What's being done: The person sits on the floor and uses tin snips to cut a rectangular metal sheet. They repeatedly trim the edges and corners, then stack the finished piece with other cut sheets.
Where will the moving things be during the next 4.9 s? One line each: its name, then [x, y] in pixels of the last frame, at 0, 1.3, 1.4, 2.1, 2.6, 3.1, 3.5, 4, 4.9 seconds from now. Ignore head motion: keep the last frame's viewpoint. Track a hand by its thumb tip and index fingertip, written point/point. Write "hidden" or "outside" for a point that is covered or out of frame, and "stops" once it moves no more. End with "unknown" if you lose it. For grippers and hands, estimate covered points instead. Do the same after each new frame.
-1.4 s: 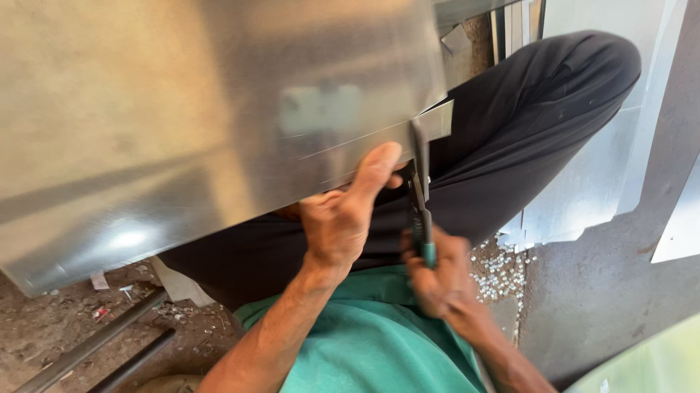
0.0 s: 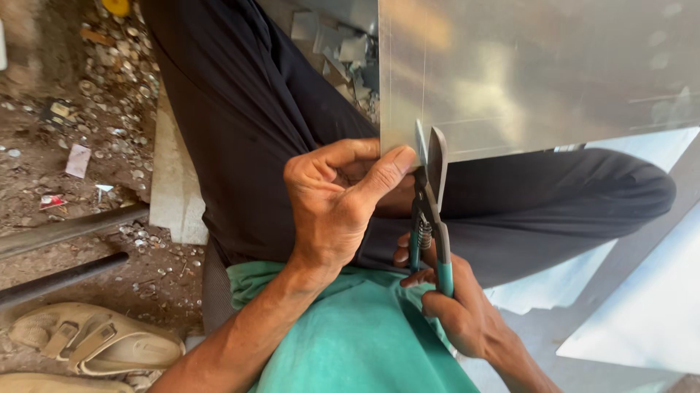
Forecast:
green-handled tin snips: [429, 207] [488, 223] [484, 226] [502, 249] [463, 232] [383, 205] [396, 206] [450, 254] [471, 214]
rectangular metal sheet: [536, 74] [444, 55] [441, 55] [385, 36] [515, 74] [478, 64] [479, 67] [464, 74] [393, 67]
left hand: [401, 158]/[402, 150] [521, 180]/[516, 165] [516, 181]/[512, 165] [511, 194]/[508, 176] [451, 112]/[451, 112] [340, 152]/[343, 143] [349, 161]/[353, 158] [397, 97]/[381, 154] [507, 171]/[504, 158]
right hand: [433, 307]/[402, 246] [449, 290]/[446, 238] [450, 297]/[442, 252] [468, 286]/[463, 287] [444, 304]/[429, 289] [384, 305]/[356, 249] [391, 291]/[374, 269] [457, 330]/[427, 284] [433, 265]/[426, 264]

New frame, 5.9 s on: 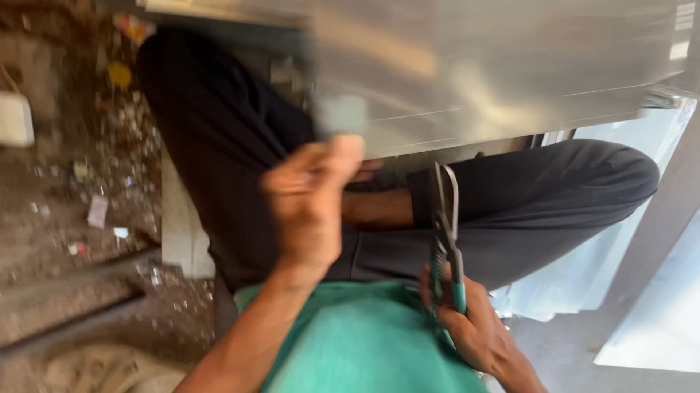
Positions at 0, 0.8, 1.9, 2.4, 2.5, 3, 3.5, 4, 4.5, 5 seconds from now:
green-handled tin snips: [446, 238] [413, 205] [484, 221] [471, 220] [475, 246] [454, 269] [446, 257] [508, 181] [504, 269] [540, 164]
rectangular metal sheet: [492, 68] [472, 66] [386, 83] [330, 56] [318, 50] [454, 6] outside stops
left hand: [339, 127]/[351, 136] [362, 145]/[363, 150] [508, 173]/[508, 162] [479, 137]/[474, 166] [481, 166]/[469, 157] [507, 216]/[502, 206] [658, 63]/[659, 51] [538, 158]/[523, 198] [505, 248]/[486, 275] [576, 176]/[560, 180]
right hand: [447, 314]/[427, 291] [417, 285]/[403, 275] [464, 296]/[446, 256] [477, 277]/[472, 269] [469, 280]/[460, 276] [447, 283]/[441, 267] [430, 291]/[425, 283] [465, 265]/[466, 273] [515, 265]/[499, 238] [551, 246]/[523, 219]

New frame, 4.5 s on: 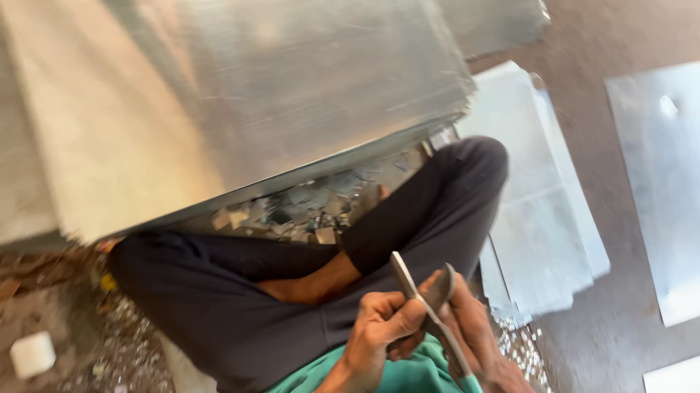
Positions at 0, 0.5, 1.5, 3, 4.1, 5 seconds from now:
green-handled tin snips: [432, 314] [380, 229] [358, 11] [345, 51] [435, 224] [347, 298]
rectangular metal sheet: [492, 25] [492, 25] outside [550, 223] stops
rectangular metal sheet: [235, 93] [235, 93] [235, 93] [235, 93] [323, 115] [352, 149]
left hand: [413, 300]/[418, 329] [414, 223]/[416, 226] [389, 29]/outside [358, 52]/[345, 17] [172, 295]/[141, 300] [242, 312]/[254, 303]
right hand: [441, 305]/[425, 283] [447, 280]/[428, 260] outside [506, 273]/[535, 260] [424, 297]/[411, 271] [386, 384]/[351, 324]

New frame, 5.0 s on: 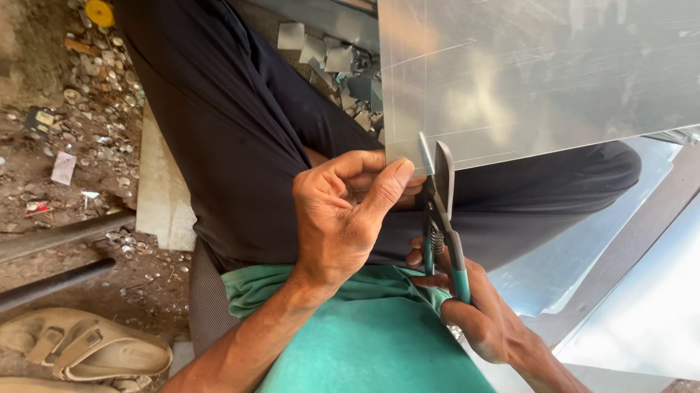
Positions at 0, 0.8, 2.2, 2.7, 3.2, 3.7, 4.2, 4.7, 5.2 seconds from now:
green-handled tin snips: [440, 218] [451, 225] [509, 258] [464, 244] [453, 225] [456, 226] [507, 252] [509, 245] [515, 263]
rectangular metal sheet: [536, 76] [603, 82] [379, 86] [613, 115] [567, 114] [608, 132] [476, 114] [520, 120] [436, 95]
left hand: [401, 169]/[407, 167] [442, 30]/[424, 97] [491, 205]/[489, 192] [429, 163]/[439, 167] [420, 188]/[420, 180] [465, 58]/[437, 134] [528, 210]/[521, 197] [544, 206]/[540, 193] [523, 204]/[510, 208]
right hand: [455, 316]/[417, 242] [478, 308]/[456, 283] [489, 287]/[484, 276] [469, 317]/[448, 296] [456, 325]/[422, 267] [453, 301]/[449, 296] [481, 331]/[462, 278] [477, 299]/[468, 289] [490, 308]/[480, 303]

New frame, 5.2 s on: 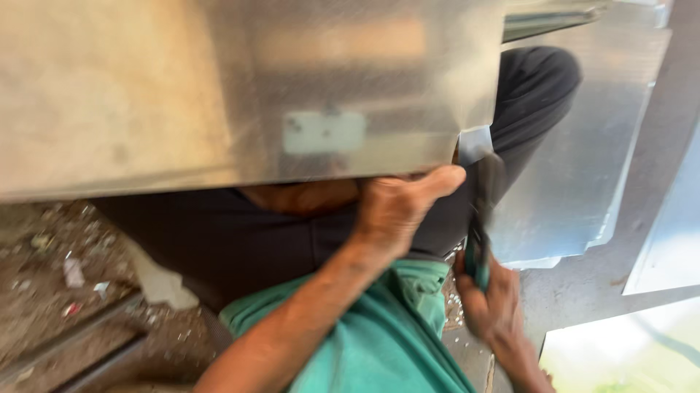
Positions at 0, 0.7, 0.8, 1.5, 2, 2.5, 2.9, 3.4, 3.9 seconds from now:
green-handled tin snips: [481, 221] [380, 232] [378, 229] [363, 210] [411, 239] [436, 213] [444, 197] [487, 205] [409, 222]
rectangular metal sheet: [246, 93] [353, 48] [352, 50] [341, 72] [331, 83] [262, 117] [278, 111] [245, 94] [361, 81]
left hand: [436, 163]/[430, 170] [263, 195]/[273, 183] [258, 198]/[266, 184] [267, 200]/[271, 183] [231, 134]/[268, 153] [420, 159]/[414, 144] [432, 152]/[427, 138] [460, 140]/[432, 115] [245, 177]/[265, 180]
right hand: [464, 277]/[454, 273] [402, 329]/[363, 275] [397, 322]/[361, 265] [387, 299]/[370, 277] [448, 314]/[416, 278] [428, 300]/[405, 245] [430, 269]/[421, 264] [481, 258]/[469, 252] [429, 302]/[400, 273]

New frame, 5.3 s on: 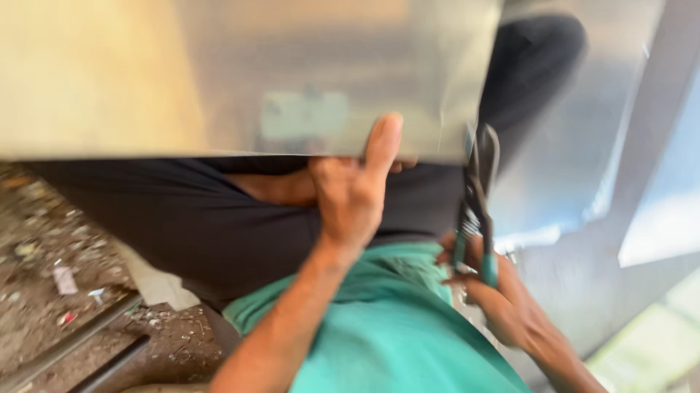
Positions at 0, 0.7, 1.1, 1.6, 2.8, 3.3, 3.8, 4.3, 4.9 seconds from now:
green-handled tin snips: [477, 205] [462, 176] [474, 213] [470, 253] [484, 162] [393, 206] [371, 181] [402, 196] [464, 172]
rectangular metal sheet: [246, 79] [300, 87] [234, 81] [440, 71] [595, 148] stops
rectangular metal sheet: hidden hidden hidden hidden outside [370, 7] [342, 34] [341, 42] [278, 104]
left hand: [389, 140]/[397, 155] [454, 132]/[451, 116] [448, 132]/[433, 121] [523, 202]/[523, 187] [279, 103]/[207, 66] [284, 170]/[286, 155] [280, 168]/[283, 155] [202, 59]/[264, 104] [429, 128]/[425, 113]
right hand: [469, 288]/[441, 241] [445, 248]/[433, 238] [467, 242]/[457, 236] [462, 261]/[461, 243] [474, 228]/[468, 218] [432, 300]/[381, 244] [403, 269]/[371, 237] [435, 259]/[428, 247] [464, 259]/[434, 207]

